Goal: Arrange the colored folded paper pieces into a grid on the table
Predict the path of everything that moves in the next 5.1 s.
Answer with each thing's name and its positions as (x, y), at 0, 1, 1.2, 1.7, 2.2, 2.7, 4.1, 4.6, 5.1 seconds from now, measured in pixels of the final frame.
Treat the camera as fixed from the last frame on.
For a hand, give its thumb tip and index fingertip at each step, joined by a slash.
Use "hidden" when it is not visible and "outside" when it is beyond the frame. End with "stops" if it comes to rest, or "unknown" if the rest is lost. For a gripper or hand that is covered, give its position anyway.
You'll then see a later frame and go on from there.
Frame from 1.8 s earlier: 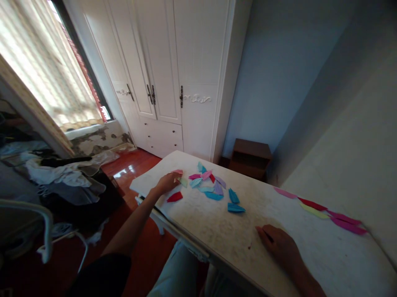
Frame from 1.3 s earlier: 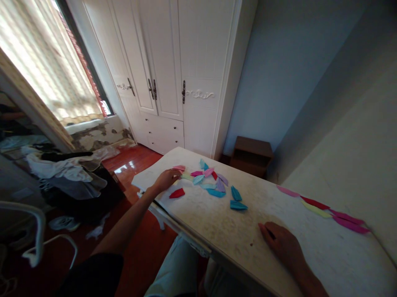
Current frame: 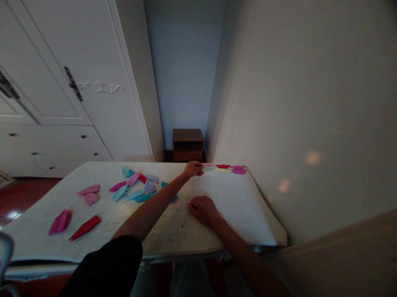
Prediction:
left hand: (202, 169)/(203, 167) (205, 171)/(206, 171) (207, 171)/(207, 171) (221, 172)/(222, 170) (224, 171)/(223, 170) (220, 172)/(219, 167) (193, 180)/(194, 180) (144, 222)/(144, 223) (134, 224)/(135, 224)
right hand: (189, 205)/(193, 209) (190, 202)/(194, 207) (191, 201)/(195, 207) (191, 201)/(194, 206) (192, 201)/(194, 205) (191, 200)/(195, 206) (192, 199)/(198, 207) (190, 202)/(198, 208) (159, 182)/(163, 182)

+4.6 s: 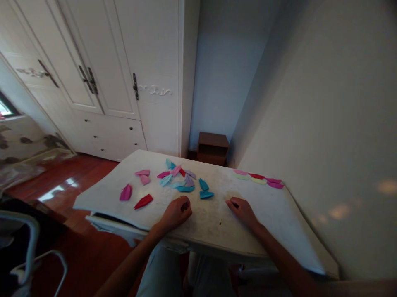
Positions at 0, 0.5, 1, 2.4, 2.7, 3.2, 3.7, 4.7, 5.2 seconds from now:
red folded paper: (182, 172) (182, 172) (180, 170) (176, 189) (176, 196) (176, 194) (199, 189) (275, 190) (278, 189)
left hand: (188, 208)/(188, 209) (182, 208)/(182, 208) (181, 209)/(181, 209) (173, 193)/(174, 188) (175, 194)/(176, 192) (175, 195)/(176, 198) (176, 196)/(177, 199) (176, 195)/(175, 196) (177, 194)/(175, 196)
right hand: (227, 201)/(233, 209) (201, 177)/(202, 178) (178, 175)/(179, 172) (182, 193)/(180, 190) (180, 198)/(179, 196) (182, 194)/(183, 194) (205, 188)/(205, 189) (280, 192)/(275, 187) (270, 195)/(273, 190)

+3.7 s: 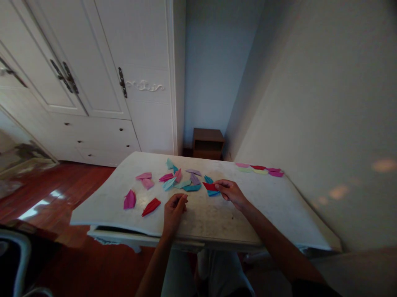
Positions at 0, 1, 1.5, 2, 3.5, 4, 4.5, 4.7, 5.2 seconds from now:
red folded paper: (210, 186) (276, 180) (279, 178) stops
light blue folded paper: (169, 183) (169, 183) (169, 183) (169, 183) (169, 183) (169, 183) (167, 185) (162, 186) (159, 185)
right hand: (215, 185)/(213, 186) (282, 180)/(276, 176) (274, 184)/(275, 180) (273, 183)/(274, 176) (238, 202)/(236, 202) stops

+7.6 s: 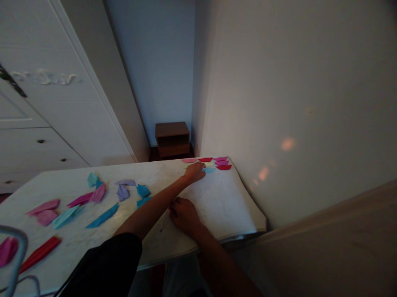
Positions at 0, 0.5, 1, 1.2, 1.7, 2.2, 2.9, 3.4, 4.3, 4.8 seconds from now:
long blue folded paper: (104, 217) (104, 217) (104, 217) (104, 217) (104, 217) (97, 221) (186, 174) (191, 173) stops
left hand: (203, 172)/(205, 169) (203, 172)/(203, 167) (172, 201)/(174, 198) (141, 222)/(146, 221) (114, 248)/(120, 245) (108, 252)/(112, 251) (108, 244)/(114, 245) (108, 240)/(115, 241) (110, 238)/(117, 238) (92, 233)/(99, 234)
right hand: (170, 211)/(169, 208) (172, 210)/(169, 208) (173, 211)/(170, 210) (170, 211)/(169, 213) (125, 218)/(123, 213) (103, 223)/(96, 216) (186, 179)/(184, 173) (193, 177)/(188, 173) (173, 204)/(171, 201) (172, 207)/(172, 205)

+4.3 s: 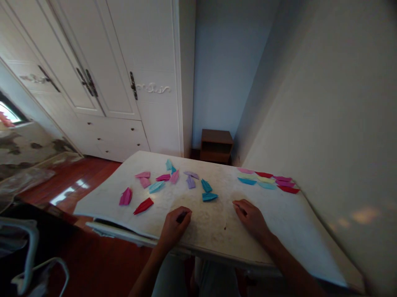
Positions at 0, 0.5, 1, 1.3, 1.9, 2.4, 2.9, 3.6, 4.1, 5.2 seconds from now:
lavender folded paper: (192, 174) (192, 174) (192, 174) (192, 174) (194, 172) (205, 172) (259, 181) (258, 189) stops
left hand: (191, 213)/(191, 216) (179, 204)/(179, 206) (194, 190)/(197, 187) (191, 173)/(195, 169) (190, 173)/(194, 171) (207, 174)/(203, 174) (258, 182)/(249, 183) (259, 192)/(256, 186) (256, 189)/(254, 190) (223, 213)/(224, 212)

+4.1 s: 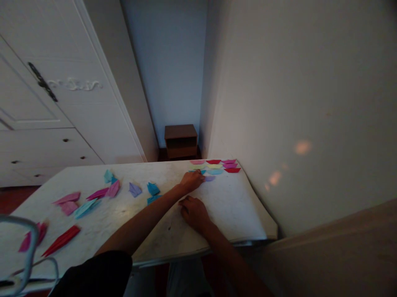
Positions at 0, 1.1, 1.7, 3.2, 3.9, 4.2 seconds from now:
pink folded paper: (113, 189) (113, 189) (113, 189) (114, 194) (127, 192) (127, 192)
left hand: (204, 180)/(204, 181) (162, 217)/(166, 215) (119, 233)/(127, 229) (119, 236)/(127, 231) (116, 237)/(124, 233) (116, 237)/(124, 233)
right hand: (183, 208)/(178, 205) (185, 207)/(179, 206) (158, 208)/(159, 204) (118, 191)/(114, 189) (133, 185)/(135, 181) (147, 191)/(148, 185)

